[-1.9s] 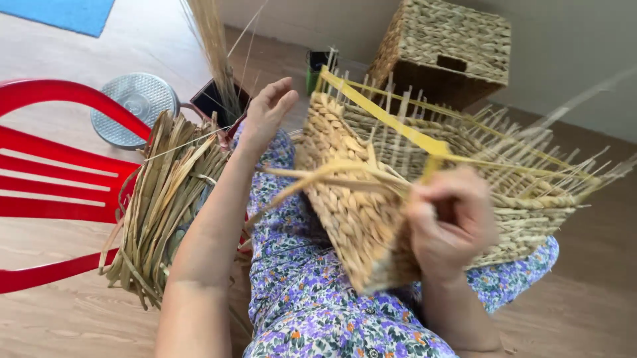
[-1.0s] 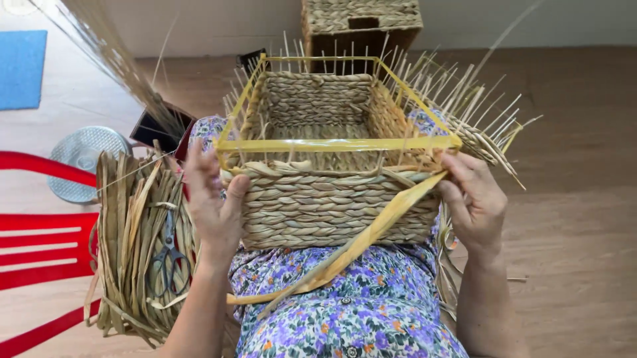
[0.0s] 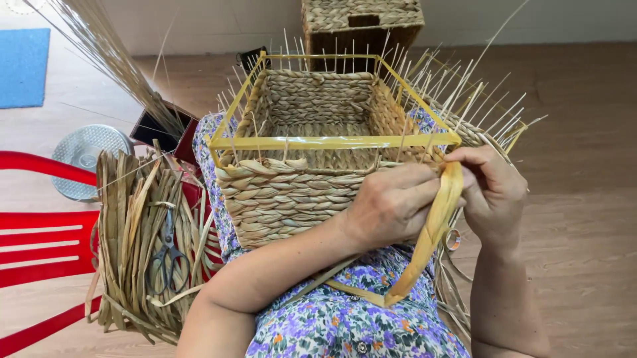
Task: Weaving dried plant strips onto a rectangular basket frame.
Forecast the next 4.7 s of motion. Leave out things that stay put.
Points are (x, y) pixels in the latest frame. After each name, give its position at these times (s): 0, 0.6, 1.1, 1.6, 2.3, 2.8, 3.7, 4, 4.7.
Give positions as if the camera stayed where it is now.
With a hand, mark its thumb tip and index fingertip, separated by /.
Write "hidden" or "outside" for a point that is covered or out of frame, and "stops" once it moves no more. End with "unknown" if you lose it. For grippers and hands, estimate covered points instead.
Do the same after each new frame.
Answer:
long dried plant strip: (420, 254) (240, 192) (229, 177) (235, 210) (252, 244) (241, 245) (261, 158) (233, 200) (234, 198)
short dried plant strip: (333, 271) (346, 245) (415, 195) (422, 108) (288, 179) (311, 190) (393, 227) (361, 200) (249, 224)
left hand: (452, 196)/(452, 181) (326, 199)/(334, 195) (385, 223)/(400, 179) (404, 186)/(403, 170) (351, 185)/(356, 170) (339, 224)/(361, 172) (401, 216)/(404, 198) (340, 199)/(342, 184) (336, 209)/(356, 176)
right hand: (459, 161)/(455, 156) (438, 167)/(438, 163) (459, 178)/(461, 158) (427, 165)/(426, 151) (422, 169)/(422, 163) (408, 196)/(409, 164) (408, 169)/(403, 158) (399, 177)/(397, 170) (383, 198)/(383, 171)

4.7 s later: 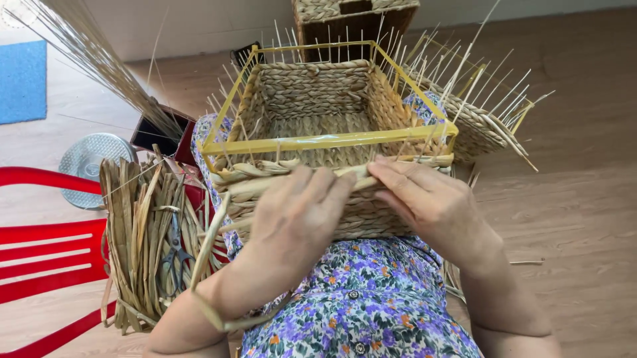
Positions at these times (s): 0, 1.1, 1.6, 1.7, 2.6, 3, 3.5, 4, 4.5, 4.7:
rectangular woven basket with yellow frame: (323, 142) (322, 137) (323, 142) (321, 138) (315, 151) (306, 138) (314, 138) (315, 143) (314, 143) (322, 141)
long dried plant strip: (227, 199) (217, 244) (215, 248) (212, 247) (211, 260) (199, 261) (210, 260) (202, 228) (232, 196) (246, 196)
short dried plant strip: (244, 224) (437, 87) (406, 153) (427, 166) (353, 165) (311, 147) (481, 194) (481, 145) (451, 225) (414, 241)
left hand: (332, 204)/(350, 170) (348, 158)/(360, 134) (362, 158)/(367, 146) (361, 158)/(367, 145) (335, 171)/(337, 176) (286, 176)/(292, 167) (375, 211)/(354, 177) (354, 176)/(346, 164) (352, 154)/(348, 150) (364, 160)/(362, 154)
right hand: (380, 190)/(378, 162) (385, 166)/(380, 144) (385, 150)/(387, 138) (382, 155)/(385, 143) (397, 145)/(402, 142) (420, 156)/(417, 154) (419, 178)/(418, 171) (433, 147)/(434, 141) (418, 210)/(418, 203) (401, 229)/(392, 213)

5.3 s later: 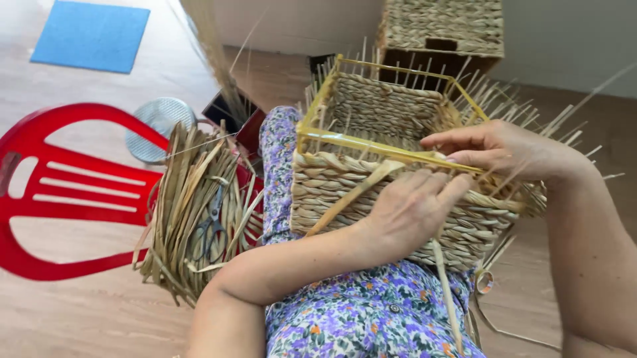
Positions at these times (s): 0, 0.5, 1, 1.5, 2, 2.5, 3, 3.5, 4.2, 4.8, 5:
rectangular woven basket with yellow frame: (393, 161) (401, 158) (389, 159) (388, 162) (383, 160) (387, 160) (388, 160) (388, 153) (390, 147) (383, 162) (388, 159)
long dried plant strip: (373, 179) (426, 131) (444, 135) (446, 160) (445, 155) (353, 199) (483, 236) (513, 260) (569, 239) (590, 232) (499, 243)
short dried plant strip: (445, 288) (449, 292) (440, 283) (441, 290) (439, 291) (442, 294) (445, 290) (451, 281) (454, 272) (495, 239) (496, 231)
left hand: (444, 196)/(458, 180) (456, 191)/(467, 173) (440, 195)/(443, 186) (450, 208)/(444, 201) (437, 207)/(444, 201) (420, 207)/(428, 196) (433, 209)/(451, 191) (416, 220)/(433, 195) (413, 213)/(438, 190) (436, 221)/(463, 205) (447, 209)/(455, 197)
right hand: (443, 158)/(422, 145) (466, 145)/(467, 126) (490, 147)/(481, 105) (501, 191)/(479, 180) (492, 206)/(488, 189) (442, 220)/(429, 201) (502, 289)/(527, 280) (546, 312)/(558, 300) unknown

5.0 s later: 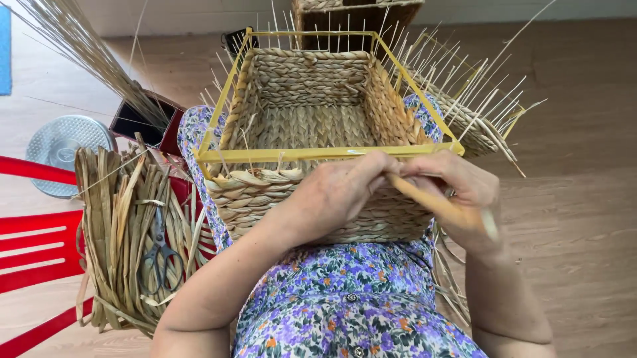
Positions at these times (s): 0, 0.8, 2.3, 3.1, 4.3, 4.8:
rectangular woven basket with yellow frame: (318, 139) (318, 140) (324, 135) (332, 140) (335, 138) (319, 135)
long dried plant strip: (443, 207) (423, 205) (429, 202) (429, 188) (428, 188) (409, 184)
short dried plant strip: (437, 196) (438, 172) (482, 171) (450, 166) (443, 162) (456, 163)
golden dried plant strip: hidden hidden hidden hidden outside (381, 233)
left hand: (388, 181)/(393, 168) (407, 170)/(414, 151) (404, 166)/(410, 145) (321, 192)/(324, 170) outside/(21, 219) (372, 240)/(368, 230)
right hand: (410, 184)/(405, 160) (464, 169)/(480, 163) (572, 266)/(555, 227) (430, 202)/(445, 190) (449, 182)/(449, 178) (471, 234)/(460, 222)

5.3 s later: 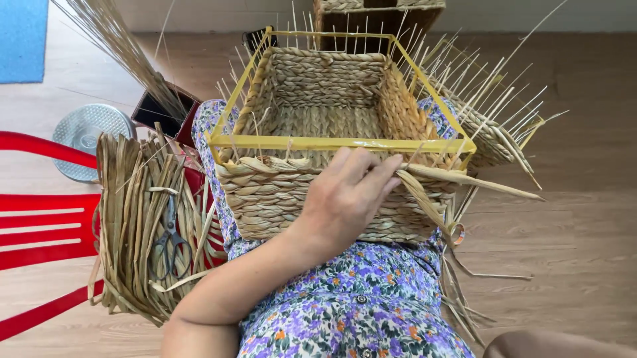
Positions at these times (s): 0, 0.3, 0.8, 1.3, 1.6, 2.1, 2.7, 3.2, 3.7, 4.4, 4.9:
long dried plant strip: (433, 214) (436, 222) (424, 219) (420, 211) (455, 201) (436, 214) (469, 190) (477, 197) (460, 210) (465, 197) (468, 188)
short dried plant strip: (478, 182) (439, 183) (514, 196) (489, 197) (488, 204) (485, 216) (482, 229) (472, 232) (507, 140) (509, 188) (500, 195)
golden dried plant strip: (479, 254) (549, 258) (432, 189) (442, 190) (599, 220) (492, 185) (443, 221) (450, 218) (507, 182) (479, 201) (461, 214)
left hand: (395, 184)/(398, 158) (407, 192)/(413, 178) (392, 209)/(403, 197) (413, 182)/(410, 166) (428, 201)/(428, 183) (409, 187)/(414, 177) (437, 190)/(443, 180) (430, 201)/(441, 168) (443, 191)/(433, 181) (440, 201)/(451, 179) (436, 192)/(445, 173)

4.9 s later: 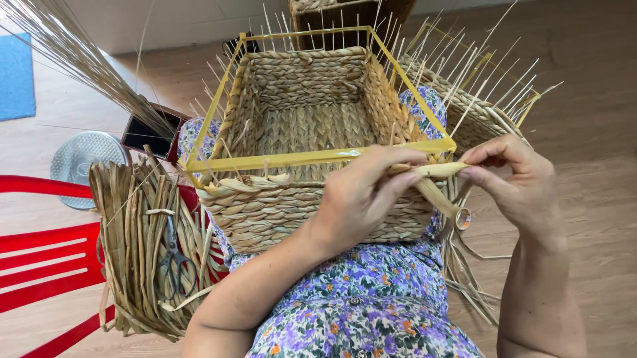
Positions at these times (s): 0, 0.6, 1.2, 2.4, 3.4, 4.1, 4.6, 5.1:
rectangular woven basket with yellow frame: (314, 144) (304, 146) (300, 146) (308, 142) (312, 133) (305, 146) (303, 154) (235, 186)
long dried plant strip: (448, 170) hidden hidden hidden (472, 131) (483, 138) (521, 164) (356, 122)
short dried plant strip: (480, 173) (469, 185) hidden (455, 203) (474, 201) (459, 215) hidden hidden
golden dried plant strip: (438, 199) (459, 198) (467, 77) (415, 206) (447, 184) (444, 212) (414, 166) (342, 59)
left hand: (412, 179)/(418, 159) (429, 207)/(438, 167) (427, 209)/(427, 176) (428, 192)/(425, 166) (379, 156)/(381, 125) (429, 196)/(448, 151) (449, 176)/(446, 166) (264, 70)/(240, 93)
right hand: (463, 169)/(472, 156) (484, 207)/(494, 193) (436, 177)/(433, 165) (435, 159)/(446, 147) (492, 136)/(483, 127) (483, 219)/(463, 192) (439, 145)/(440, 137) (428, 167)/(429, 147)

